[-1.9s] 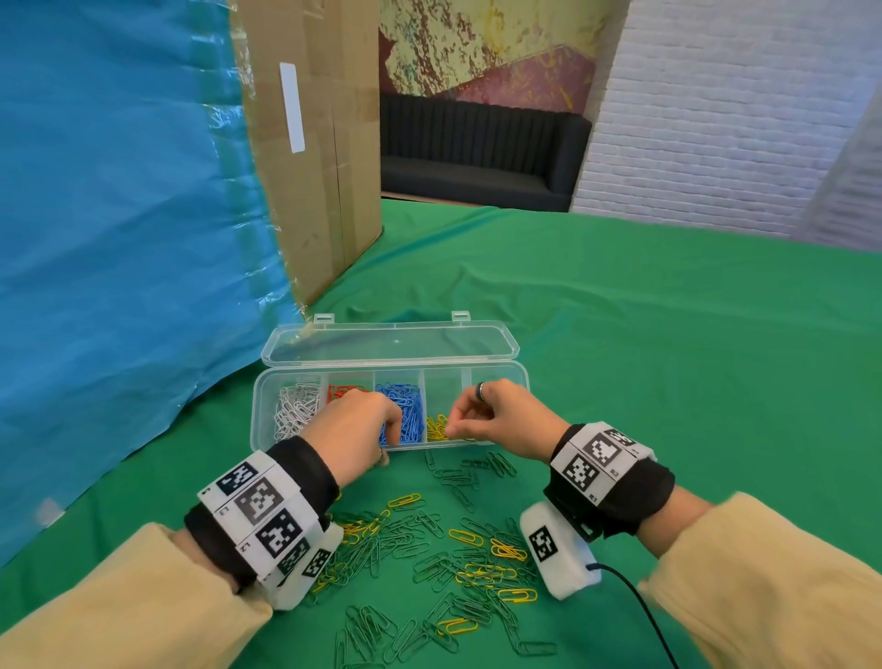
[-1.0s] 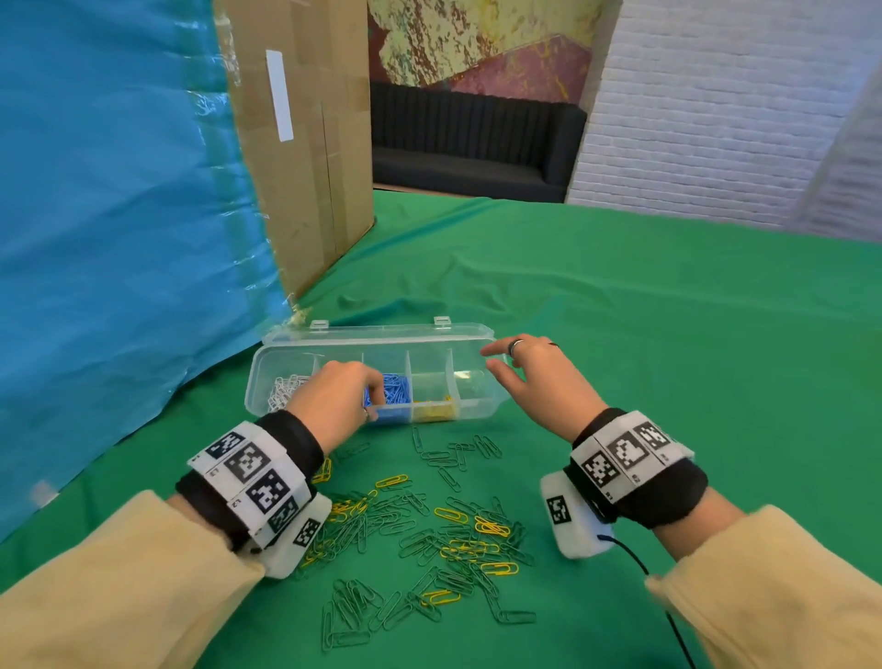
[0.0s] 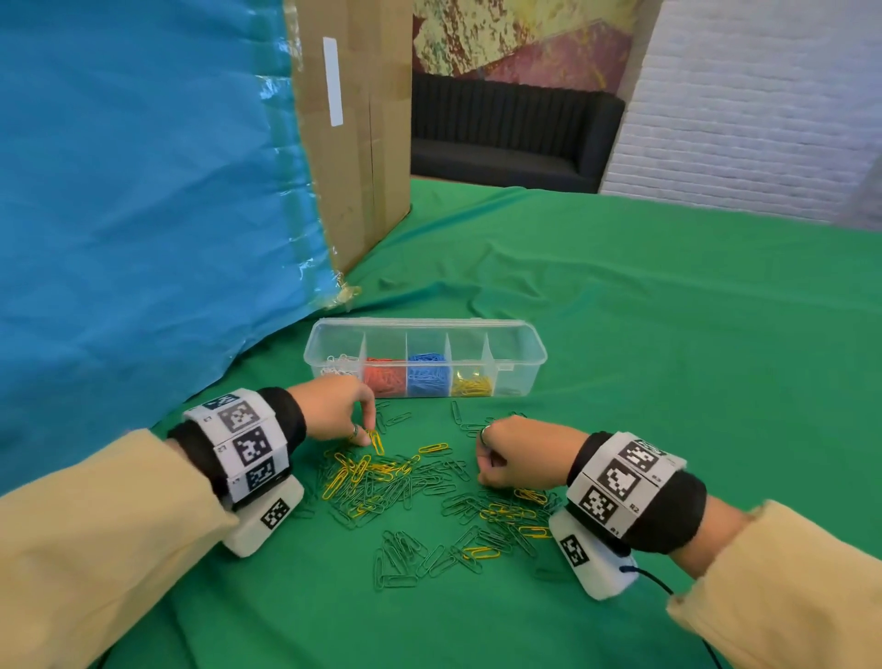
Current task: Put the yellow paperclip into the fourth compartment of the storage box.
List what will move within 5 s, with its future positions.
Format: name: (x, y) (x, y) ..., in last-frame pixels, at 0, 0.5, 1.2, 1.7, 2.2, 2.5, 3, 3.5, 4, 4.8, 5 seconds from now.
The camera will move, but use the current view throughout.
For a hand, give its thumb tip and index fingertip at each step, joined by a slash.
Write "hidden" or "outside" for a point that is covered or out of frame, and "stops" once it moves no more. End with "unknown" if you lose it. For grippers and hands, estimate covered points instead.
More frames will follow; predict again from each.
bunch of yellow paperclips: (376, 441) (363, 400) (319, 441) (299, 446) (276, 453) (288, 441) (307, 424) (324, 408) (291, 390) (260, 395) (262, 396)
left hand: (375, 440)/(372, 427) (369, 365)/(376, 382) (388, 380)/(385, 402) (387, 443)/(379, 440) (335, 419)/(331, 424) (353, 488)/(342, 467) (345, 470)/(338, 462) (337, 408)/(319, 408) (304, 341)/(292, 357) (266, 346)/(245, 361) (268, 345)/(248, 360)
right hand: (480, 461)/(492, 472) (429, 429)/(432, 431) (454, 391)/(445, 378) (450, 404)/(445, 403) (441, 404)/(434, 407) (443, 403)/(437, 407) (443, 402)/(438, 407) (432, 407)/(423, 417) (336, 461)/(353, 443) (365, 407)/(377, 393) (373, 417)/(379, 406)

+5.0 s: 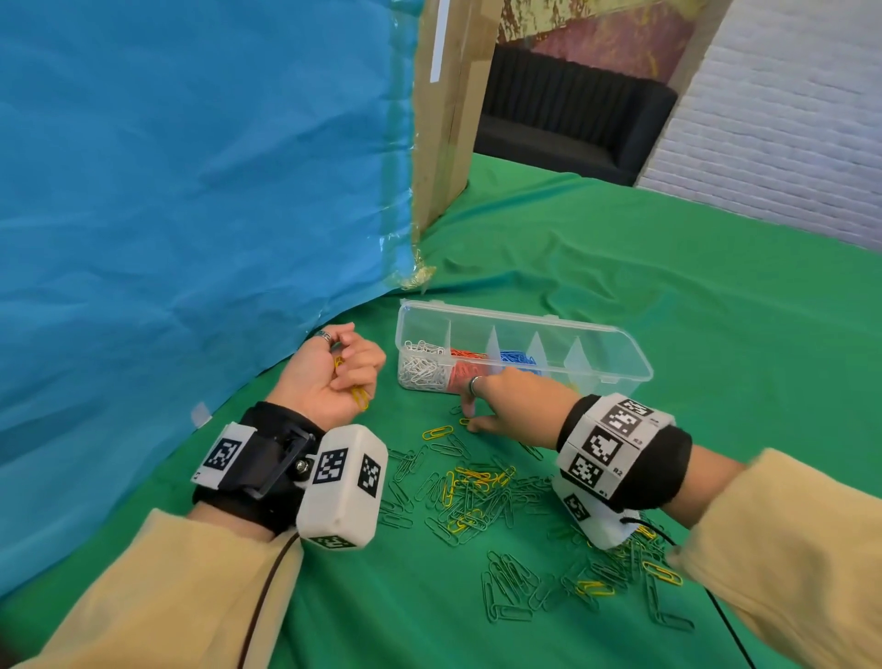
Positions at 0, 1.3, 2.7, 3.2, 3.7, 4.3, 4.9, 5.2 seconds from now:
bunch of yellow paperclips: (351, 385) (351, 385) hidden (498, 400) (579, 322) (595, 386) hidden hidden
bunch of yellow paperclips: hidden hidden hidden (624, 394) (585, 344) (596, 389) hidden hidden
bunch of yellow paperclips: hidden hidden hidden hidden hidden (656, 527) (650, 530) (626, 516)
left hand: (360, 328)/(342, 343) (365, 333)/(350, 348) (454, 478)/(440, 473) (523, 365)/(527, 364) (558, 284)/(566, 296) (589, 312)/(589, 326) (638, 526)/(640, 508) (612, 511)/(617, 491)
right hand: (463, 420)/(465, 406) (423, 437)/(442, 439) (510, 477)/(520, 473) (593, 367)/(618, 379) (611, 299)/(573, 328) (658, 342)/(641, 347) (652, 578)/(650, 556) (658, 558)/(676, 558)

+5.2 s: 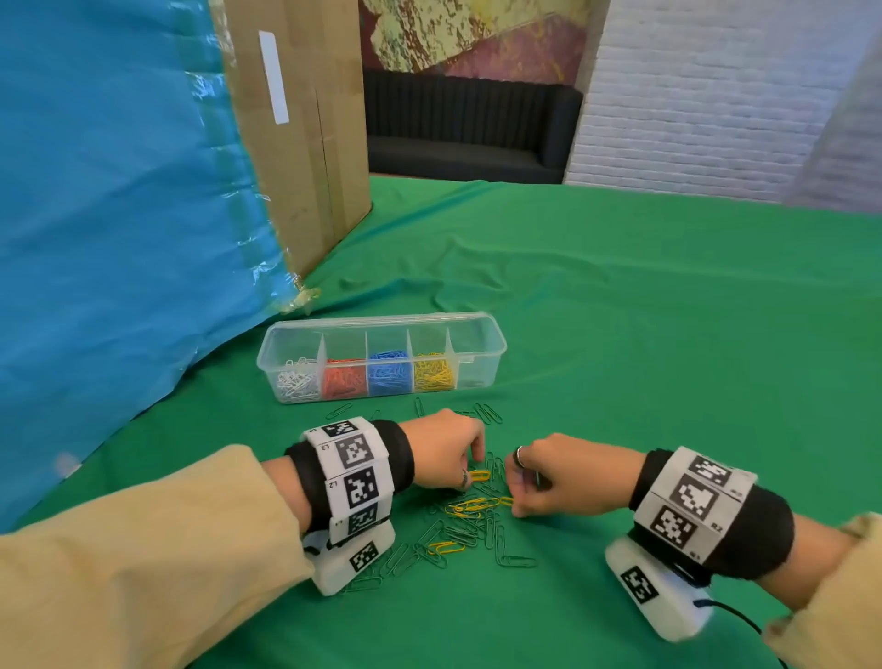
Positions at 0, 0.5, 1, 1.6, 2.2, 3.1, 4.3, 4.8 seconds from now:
bunch of yellow paperclips: (478, 476) (462, 433) (466, 451) (470, 471) hidden hidden hidden hidden
bunch of yellow paperclips: hidden (474, 507) (475, 504) (493, 499) (494, 498) (486, 501) (475, 443) (456, 425)
left hand: (472, 475)/(481, 457) (454, 442)/(468, 432) (461, 505)/(459, 491) (465, 470)/(466, 465) (462, 503)/(454, 504) (446, 518)/(439, 509) (352, 482)/(350, 465) (324, 460)/(357, 451)
right hand: (509, 507)/(521, 503) (501, 451)/(488, 468) (487, 500)/(500, 497) (492, 474)/(506, 464) (472, 451)/(485, 455) (499, 480)/(504, 484) (468, 444)/(492, 450) (451, 425)/(474, 444)

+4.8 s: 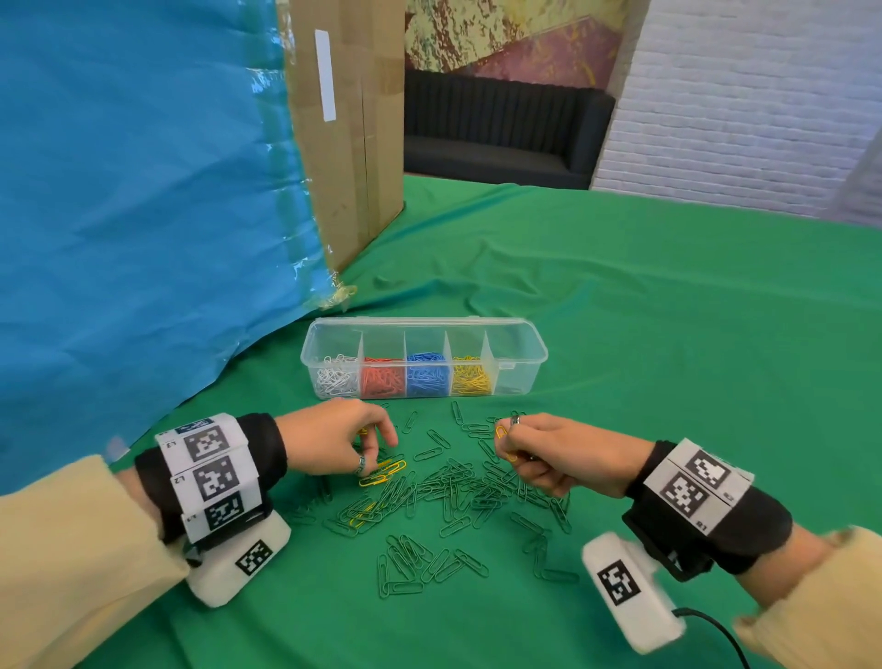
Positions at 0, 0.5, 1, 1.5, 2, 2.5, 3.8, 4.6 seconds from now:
bunch of yellow paperclips: hidden hidden hidden (383, 393) (392, 392) (398, 404) (432, 371) (480, 372)
bunch of yellow paperclips: (502, 433) (509, 464) (508, 468) (505, 342) (472, 368) hidden hidden hidden
left hand: (363, 458)/(395, 451) (382, 450)/(395, 451) (391, 460)/(386, 456) (404, 383)/(427, 374) (415, 374)/(431, 377) (411, 373)/(437, 379) (442, 359)/(467, 334) (427, 338)/(452, 335)
right hand: (494, 432)/(520, 454) (498, 444)/(508, 469) (499, 445)/(508, 473) (505, 327)/(494, 348) (463, 316)/(465, 324) (405, 402)/(408, 385) (527, 345)/(517, 333) (531, 349)/(518, 352)

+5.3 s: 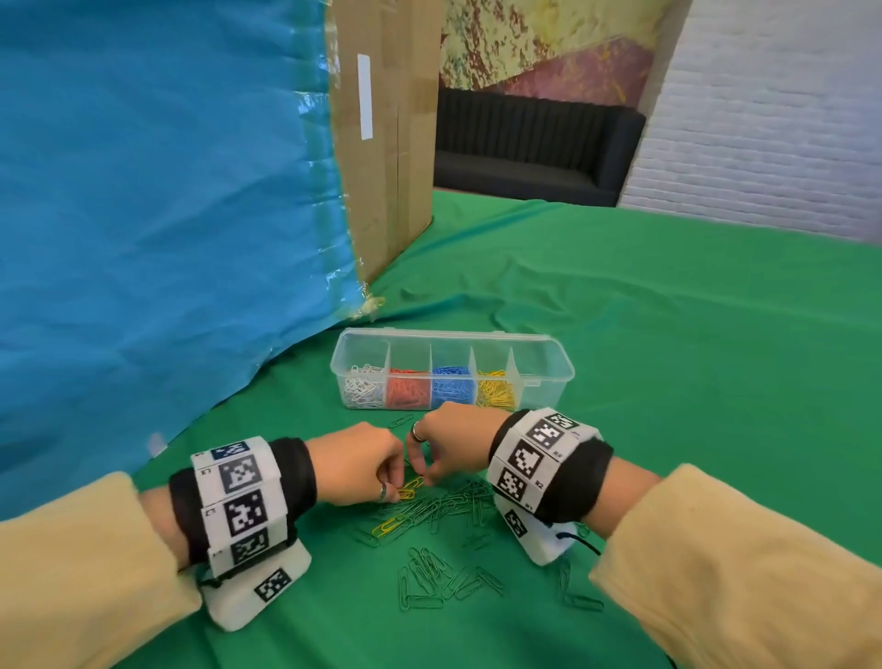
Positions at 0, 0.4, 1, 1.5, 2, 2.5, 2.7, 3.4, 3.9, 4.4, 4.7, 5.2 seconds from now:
bunch of yellow paperclips: (405, 490) (380, 448) (382, 446) hidden hidden hidden hidden hidden (463, 330) (493, 351) (508, 384) hidden
bunch of yellow paperclips: hidden (404, 490) (400, 489) (425, 447) hidden hidden hidden (450, 449) (496, 379) hidden hidden hidden
left hand: (396, 488)/(401, 482) (354, 448)/(385, 443) (376, 441)/(386, 439) (373, 427)/(378, 434) (396, 485)/(392, 475) (359, 466)/(374, 488) (383, 524)/(373, 501) (395, 380)/(390, 396) (475, 289)/(483, 311) (511, 313)/(519, 322) (526, 340)/(531, 336) (344, 390)/(347, 367)
right hand: (423, 479)/(419, 472) (407, 484)/(402, 470) (405, 481)/(405, 479) (433, 447)/(422, 441) (414, 458)/(400, 463) (405, 503)/(401, 498) (393, 515)/(394, 502) (436, 433)/(459, 437) (506, 329)/(495, 343) (543, 356)/(533, 349) (554, 359)/(538, 353) (591, 381)/(588, 387)

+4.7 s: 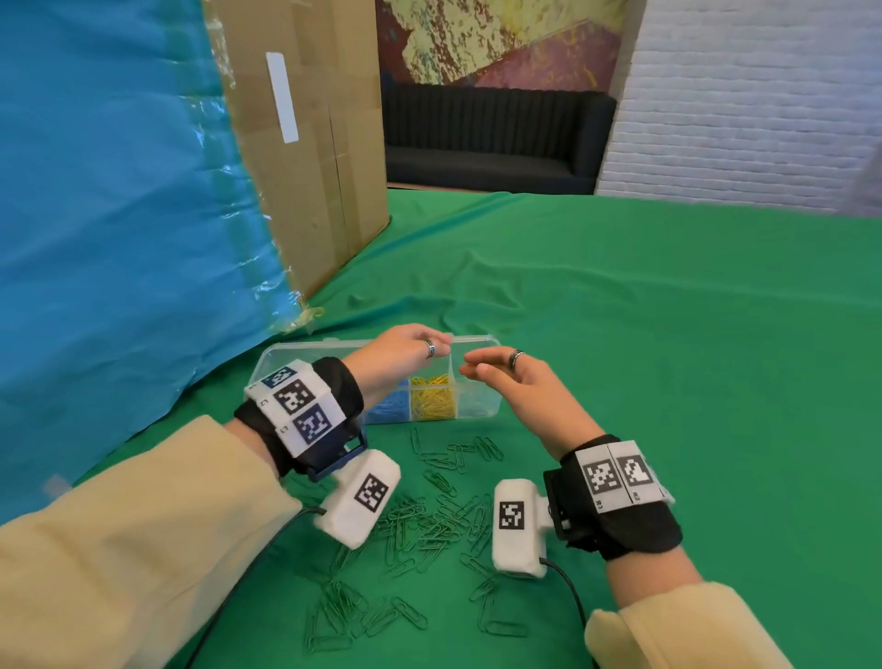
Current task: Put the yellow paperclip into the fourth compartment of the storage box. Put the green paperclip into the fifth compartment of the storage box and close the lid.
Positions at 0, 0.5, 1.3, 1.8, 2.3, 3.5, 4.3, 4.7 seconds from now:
clear plastic storage box: (382, 381) (382, 381) (382, 381) (382, 381) (354, 381) (325, 397) stops
bunch of green paperclips: hidden (437, 525) (437, 525) (432, 525) (426, 524) hidden (417, 404) (417, 404)
bunch of green paperclips: hidden hidden hidden hidden hidden hidden (442, 525) (451, 377)
left hand: (450, 345)/(458, 341) (255, 414)/(261, 388) (332, 466)/(330, 414) (331, 393)/(341, 345) (267, 386)/(281, 396) (233, 401)/(249, 422) (247, 402)/(260, 427) (252, 401)/(264, 427)
right hand: (480, 365)/(464, 358) (522, 384)/(523, 390) (460, 463)/(476, 462) (405, 600)/(373, 481) (424, 558)/(407, 511) (337, 427)/(339, 415) (420, 548)/(415, 529) (438, 381)/(435, 373)

